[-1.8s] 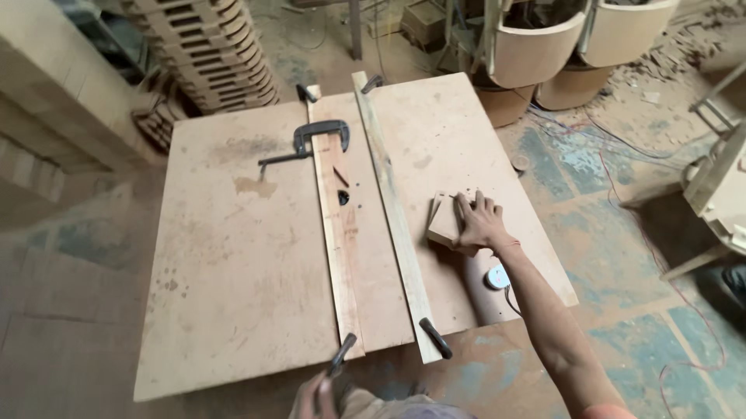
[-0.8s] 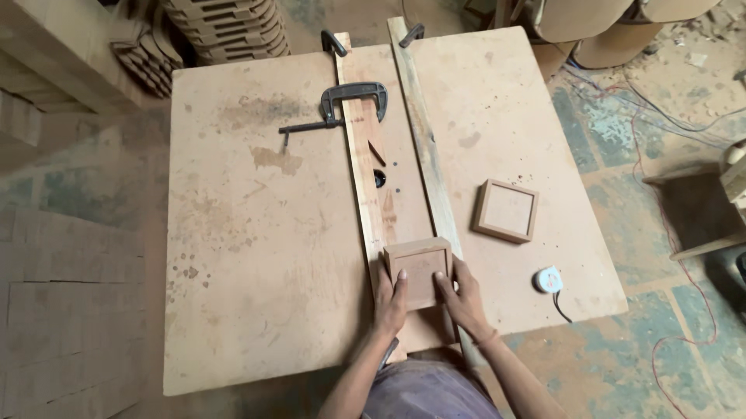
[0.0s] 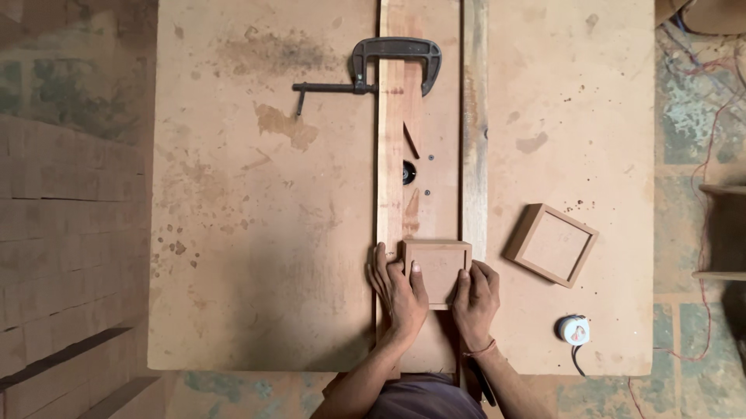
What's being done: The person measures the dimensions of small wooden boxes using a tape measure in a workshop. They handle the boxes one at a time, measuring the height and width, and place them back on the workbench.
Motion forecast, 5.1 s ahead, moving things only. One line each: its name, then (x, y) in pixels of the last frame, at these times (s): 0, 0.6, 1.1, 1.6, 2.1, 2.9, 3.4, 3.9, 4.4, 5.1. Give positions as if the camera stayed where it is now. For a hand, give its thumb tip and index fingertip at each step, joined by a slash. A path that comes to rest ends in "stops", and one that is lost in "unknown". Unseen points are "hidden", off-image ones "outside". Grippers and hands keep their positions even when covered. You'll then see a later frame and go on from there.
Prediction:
small square wooden box: (436, 274) (434, 266) (435, 253) (435, 218) (438, 220) (441, 226) stops
left hand: (416, 266)/(405, 264) (413, 262)/(383, 241) (412, 246)/(372, 223) (414, 211)/(372, 186) (414, 215)/(372, 190) (417, 219)/(376, 195) (418, 221)/(376, 197) (419, 224)/(376, 201) stops
right hand: (465, 270)/(469, 262) (446, 278)/(458, 254) (424, 289)/(456, 242) (425, 253)/(456, 206) (426, 256)/(459, 210) (428, 272)/(463, 226) (431, 273)/(465, 227) (431, 275)/(464, 227) (434, 279)/(466, 231) (432, 271)/(465, 226)

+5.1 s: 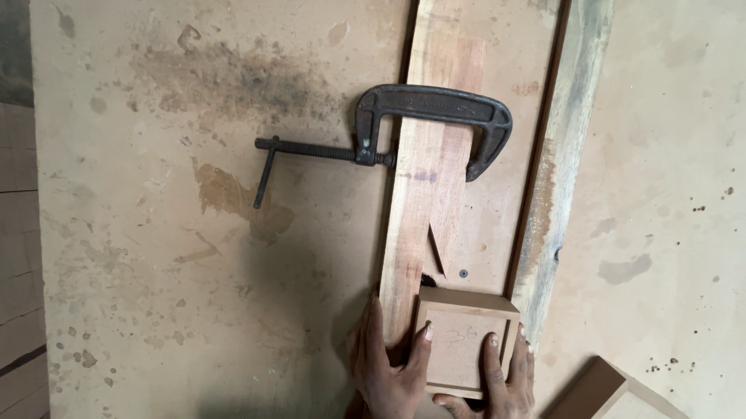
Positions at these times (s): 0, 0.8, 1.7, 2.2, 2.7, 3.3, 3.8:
small square wooden box: (465, 342) (469, 337) (468, 333) (467, 332) (468, 327) (462, 313) (461, 303)
left hand: (427, 336)/(374, 300) (431, 327)/(377, 300) (430, 327)/(416, 311) (427, 323)/(416, 312) (431, 314)/(418, 312) (422, 295)/(410, 298) (423, 283)/(414, 279)
right hand: (440, 398)/(493, 338) (439, 391)/(496, 331) (440, 387)/(497, 328) (441, 386)/(498, 326) (442, 378)/(498, 320) (436, 359)/(491, 304) (432, 343)/(495, 292)

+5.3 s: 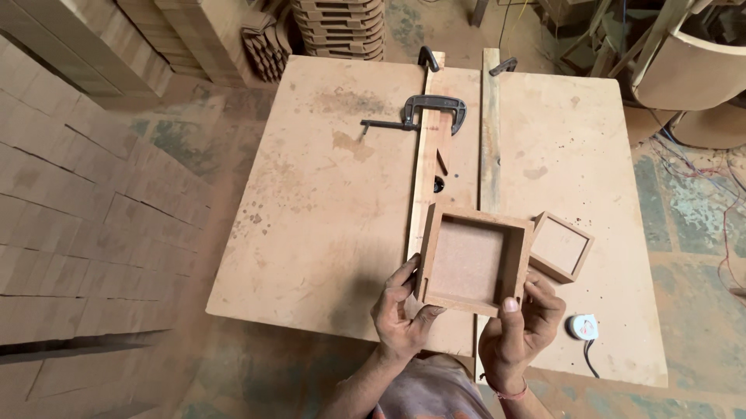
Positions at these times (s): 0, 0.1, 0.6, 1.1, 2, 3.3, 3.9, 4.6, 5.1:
small square wooden box: (473, 260) (470, 265) (448, 281) (435, 273) (474, 261) (448, 299) (377, 283) (424, 273) (416, 280)
blue and white tape measure: (583, 327) (583, 327) (583, 327) (583, 327) (583, 327) (498, 326) (501, 332) (526, 365) (522, 394)
left hand: (440, 309)/(416, 286) (436, 316)/(411, 292) (418, 338)/(390, 310) (407, 321)/(378, 296) (460, 324)/(435, 281) (464, 293)/(442, 274) (407, 286)/(383, 254) (421, 329)/(418, 274) (400, 352)/(389, 304)
right hand: (510, 302)/(529, 288) (507, 308)/(526, 294) (490, 324)/(507, 303) (471, 321)/(492, 300) (519, 290)/(517, 259) (488, 319)/(482, 289) (490, 326)/(488, 317) (490, 312)/(473, 312) (474, 341)/(457, 333)

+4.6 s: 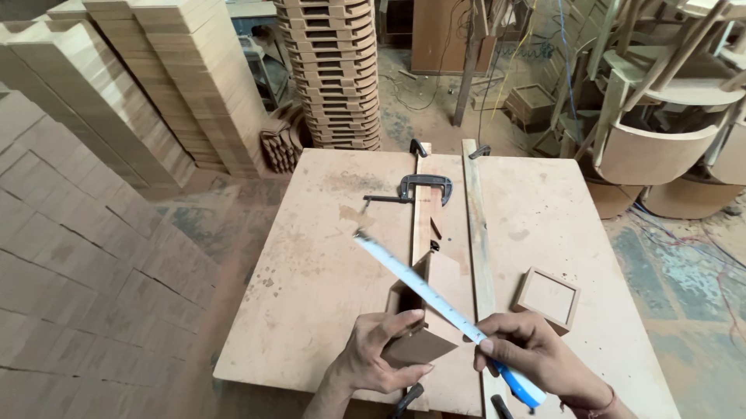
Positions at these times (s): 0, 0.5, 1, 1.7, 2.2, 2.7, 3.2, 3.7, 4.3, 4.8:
small square wooden box: (424, 310) (417, 311) (414, 311) (414, 310) (399, 312) (405, 312) (413, 308) (411, 311) (432, 307) (431, 309)
blue and white tape measure: (521, 385) (515, 397) (498, 398) (480, 393) (458, 378) (517, 402) (501, 400) (493, 404) (475, 399) (478, 402)
left hand: (425, 366)/(418, 307) (407, 385)/(394, 329) (410, 378)/(397, 328) (414, 379)/(403, 324) (401, 375)/(398, 328) (406, 380)/(383, 331) (404, 378)/(393, 329) (408, 379)/(390, 336) (410, 360)/(395, 337) (409, 367)/(392, 334)
right hand: (485, 343)/(470, 346) (471, 360)/(456, 358) (473, 368)/(457, 367) (475, 391)/(436, 350) (469, 398)/(426, 341) (475, 358)/(472, 363) (460, 370)/(447, 374) (465, 373)/(451, 373) (460, 394)/(445, 388) (460, 395)/(446, 381)

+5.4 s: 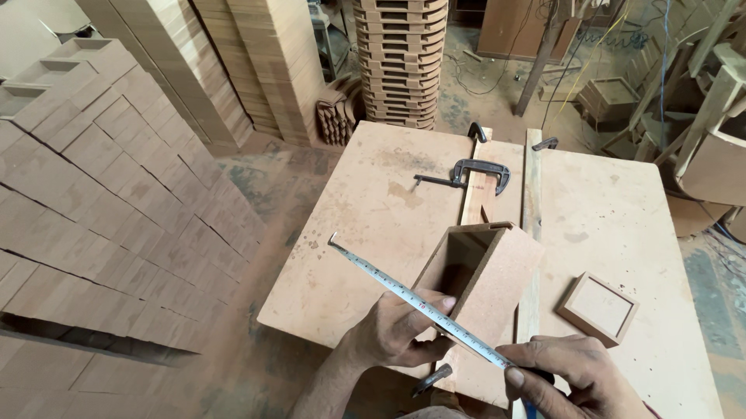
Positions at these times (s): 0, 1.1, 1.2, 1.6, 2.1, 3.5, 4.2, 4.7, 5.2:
small square wooden box: (478, 289) (480, 289) (480, 289) (479, 289) (479, 288) (478, 291) (484, 290) (433, 264) (362, 314)
blue and white tape measure: (530, 405) (534, 407) (534, 407) (533, 406) (532, 405) (534, 407) (548, 407) (577, 400) outside
left hand: (455, 344)/(451, 301) (451, 347)/(454, 303) (451, 347)/(455, 301) (450, 345)/(455, 302) (450, 343)/(454, 300) (453, 347)/(456, 303) (457, 347)/(461, 304) (446, 304)/(459, 297) (395, 309)/(378, 285)
right hand: (508, 373)/(494, 359) (516, 372)/(498, 356) (517, 371)/(498, 356) (514, 371)/(496, 353) (513, 370)/(496, 354) (515, 371)/(496, 352) (527, 369)/(514, 356) (560, 344)/(545, 330) (510, 370)/(500, 367)

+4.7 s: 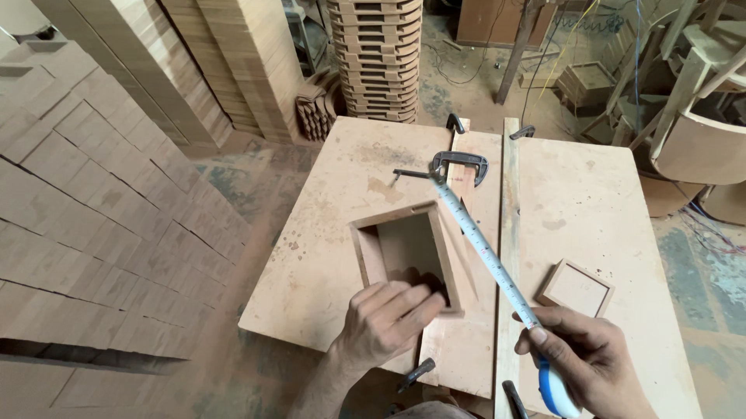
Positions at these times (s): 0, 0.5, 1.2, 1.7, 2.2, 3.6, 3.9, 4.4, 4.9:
small square wooden box: (410, 260) (344, 311) (374, 321) (381, 325) (384, 327) stops
blue and white tape measure: (557, 390) (510, 411) (464, 376) (464, 333) (456, 318) stops
left hand: (425, 300)/(437, 293) (377, 305)/(359, 282) (360, 309)/(359, 288) (367, 313)/(359, 288) (366, 319)/(362, 290) (367, 321)/(361, 290) stops
right hand: (539, 334)/(524, 321) (492, 362)/(482, 359) (447, 343)/(441, 350) (445, 316)/(445, 326) (450, 313)/(443, 307) (451, 319)/(446, 310) (455, 321)/(447, 314) stops

